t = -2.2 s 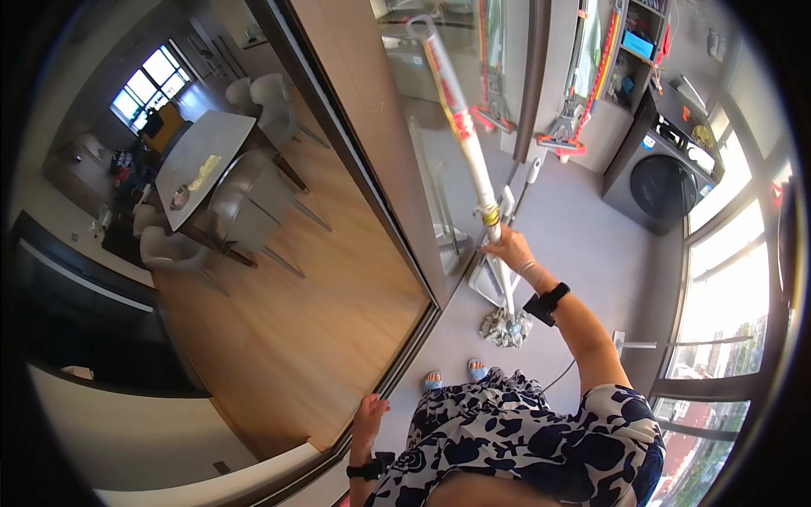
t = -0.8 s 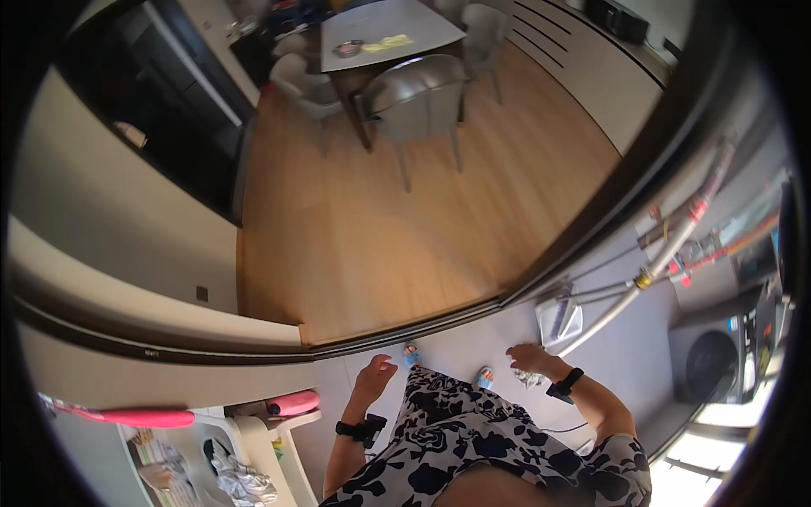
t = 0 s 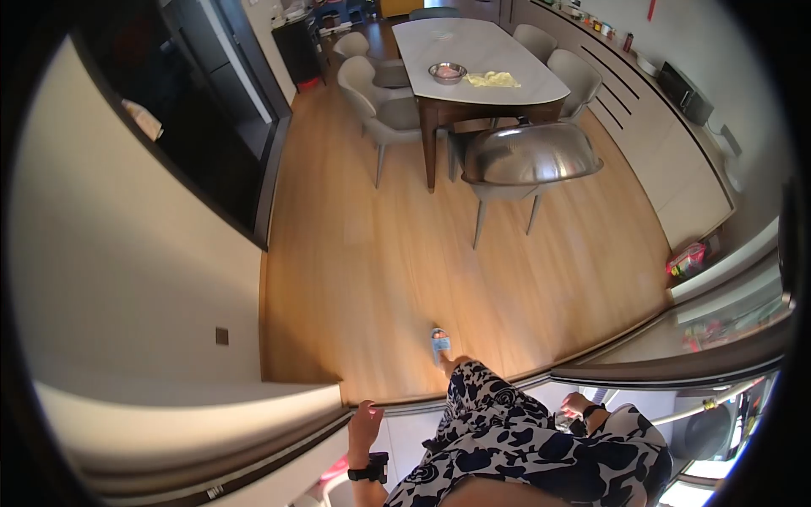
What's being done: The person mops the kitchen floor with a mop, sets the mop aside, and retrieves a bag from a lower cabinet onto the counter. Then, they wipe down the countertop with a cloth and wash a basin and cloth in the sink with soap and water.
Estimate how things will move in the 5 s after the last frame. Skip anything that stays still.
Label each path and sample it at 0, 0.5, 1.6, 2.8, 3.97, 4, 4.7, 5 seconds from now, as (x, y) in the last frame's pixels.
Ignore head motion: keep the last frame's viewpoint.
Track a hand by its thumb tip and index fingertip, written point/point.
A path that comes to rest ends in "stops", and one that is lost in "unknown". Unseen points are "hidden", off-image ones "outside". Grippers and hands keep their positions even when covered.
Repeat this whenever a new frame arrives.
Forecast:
left hand: (382, 411)/(371, 403) (321, 375)/(315, 373) (262, 162)/(261, 164) (258, 109)/(258, 111) (237, 109)/(237, 115) (237, 109)/(237, 115) (221, 111)/(223, 112) (218, 121)/(220, 121)
right hand: (561, 410)/(562, 408) (408, 236)/(408, 232) (369, 163)/(374, 163) (328, 118)/(329, 119) (248, 77)/(248, 79) (247, 77)/(247, 80) (210, 93)/(209, 96) (220, 110)/(221, 111)

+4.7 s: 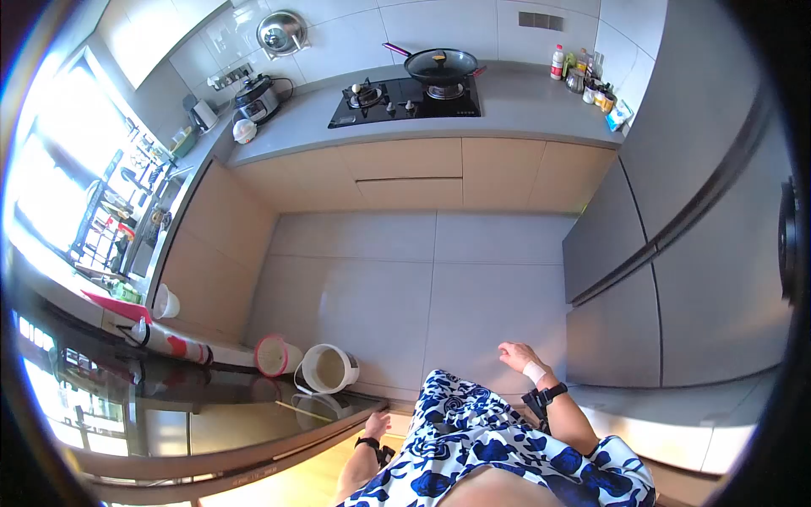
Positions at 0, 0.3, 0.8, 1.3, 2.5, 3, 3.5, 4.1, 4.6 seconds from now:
left hand: (390, 417)/(390, 420) (378, 400)/(379, 404) (361, 269)/(357, 271) (334, 225)/(328, 229) (250, 211)/(247, 217) (227, 227)/(226, 231) (224, 220)/(223, 223) (236, 203)/(236, 203) (257, 179)/(254, 183)
right hand: (502, 357)/(501, 349) (520, 334)/(523, 335) (522, 299)/(521, 302) (448, 184)/(448, 181) (294, 166)/(292, 168) (272, 169)/(269, 164) (275, 167)/(273, 161) (276, 170)/(276, 167) (267, 180)/(266, 179)

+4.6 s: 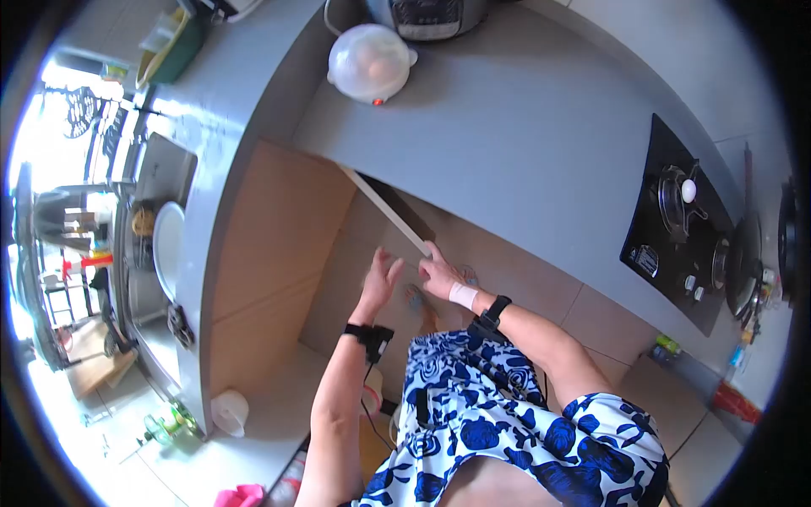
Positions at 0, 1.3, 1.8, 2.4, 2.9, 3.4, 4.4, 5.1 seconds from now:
beige cabinet door (left-hinged): (388, 207) (329, 211) (337, 208) (347, 207) (340, 212) (341, 223) stops
beige cabinet door (right-hinged): hidden (458, 249) (464, 290) (510, 284) stops
white plastic bag: hidden (469, 166) (469, 166) (469, 166) hidden hidden (428, 221) (417, 297)
left hand: (399, 263)/(380, 249) (315, 289)/(310, 284) (317, 280)/(312, 272) (322, 272)/(319, 267) (308, 283)/(305, 277) (311, 297)/(305, 287) (309, 298)/(305, 288) (334, 297)/(328, 292)
right hand: (426, 281)/(424, 274) (473, 224)/(477, 215) (460, 318)/(461, 309) (468, 369)/(473, 357) (430, 229)/(442, 211) (489, 200)/(499, 197) (449, 220)/(452, 215) (462, 338)/(463, 322)

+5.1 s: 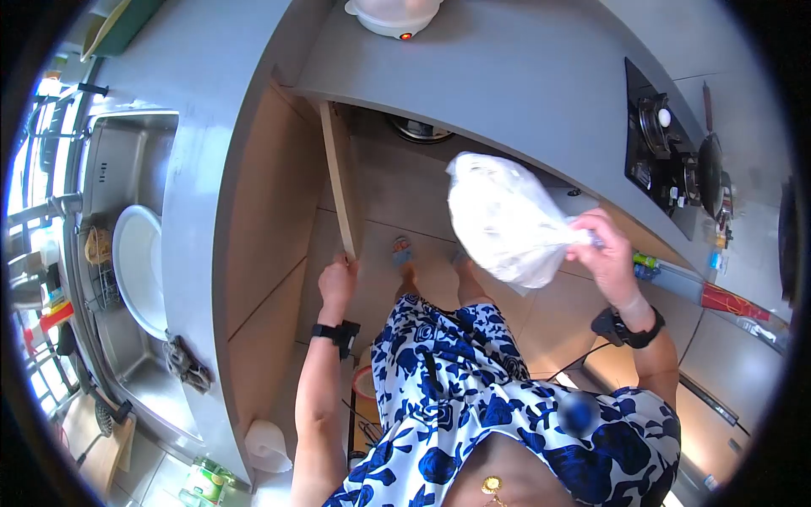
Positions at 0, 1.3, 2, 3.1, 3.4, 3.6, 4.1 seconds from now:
beige cabinet door (left-hinged): (342, 177) (376, 169) (383, 169) (385, 137) stops
white plastic bag: (509, 221) (614, 100) (605, 102) stops
left hand: (356, 265)/(345, 261) (432, 225)/(419, 228) (447, 212)/(429, 210) (477, 173)/(466, 160) (435, 307)/(419, 298) (425, 368)/(407, 360) (362, 424)/(345, 414)
right hand: (575, 247)/(574, 230) (636, 93)/(633, 85) (585, 209)/(575, 193) (587, 239)/(577, 225) (563, 246)/(550, 235) (537, 260)/(519, 250) (343, 381)/(324, 374)

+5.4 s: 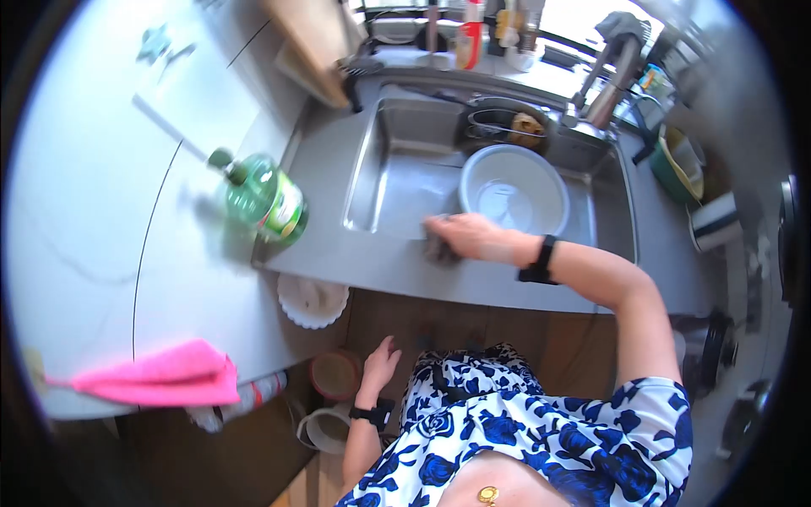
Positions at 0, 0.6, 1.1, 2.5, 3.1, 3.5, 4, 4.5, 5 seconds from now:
small gray dishcloth: (441, 243) (548, 276) (642, 248) (612, 156) (618, 134) (617, 159) (650, 185) (625, 191) (645, 166)
left hand: (399, 352)/(391, 338) (421, 345)/(420, 327) (494, 320)/(490, 296) (568, 244)/(556, 227) (566, 237)/(558, 219) (567, 241)/(559, 220) (567, 243)/(562, 218) (582, 242)/(579, 221) (589, 241)/(584, 222)
right hand: (448, 241)/(446, 238) (556, 288)/(553, 269) (645, 253)/(647, 242) (623, 158)/(621, 156) (621, 146)/(616, 140) (622, 164)/(621, 163) (659, 185)/(657, 180) (632, 186)/(629, 180) (656, 163)/(653, 163)

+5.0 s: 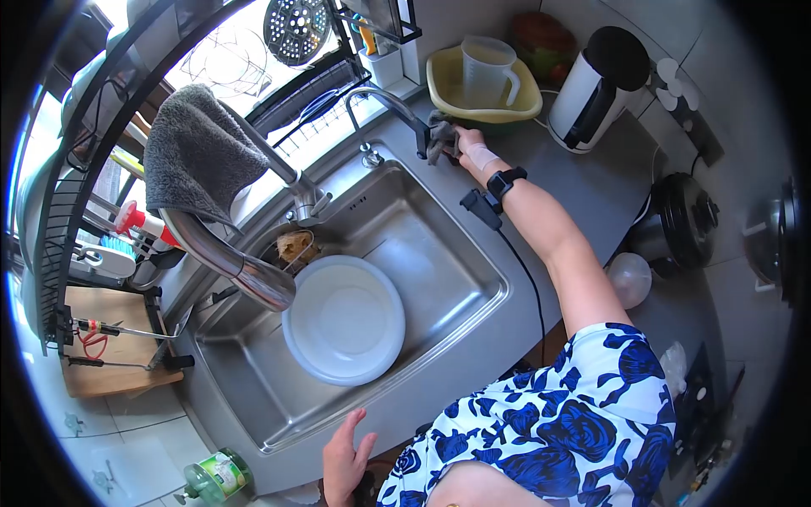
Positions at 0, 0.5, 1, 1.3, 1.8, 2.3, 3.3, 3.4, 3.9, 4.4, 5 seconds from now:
small gray dishcloth: (442, 137) (445, 180) (449, 222) (497, 237) (587, 212) (477, 328) (454, 320) (439, 333) (333, 419) (279, 449) (243, 421)
left hand: (370, 437)/(358, 413) (369, 429)/(354, 405) (377, 425)/(371, 400) (376, 433)/(364, 406) (387, 433)/(376, 406) (374, 444)/(362, 419) (348, 474)/(331, 457) (348, 481)/(329, 465) (343, 501)/(324, 487) (335, 502)/(316, 488) (297, 491)/(281, 480)
right hand: (451, 121)/(449, 125) (459, 158)/(460, 167) (461, 229)/(458, 223) (510, 228)/(503, 217) (582, 206)/(587, 193) (491, 321)/(483, 311) (456, 318)/(460, 308) (443, 332)/(444, 322) (332, 422)/(332, 413) (282, 450)/(277, 445) (236, 417)/(237, 408)

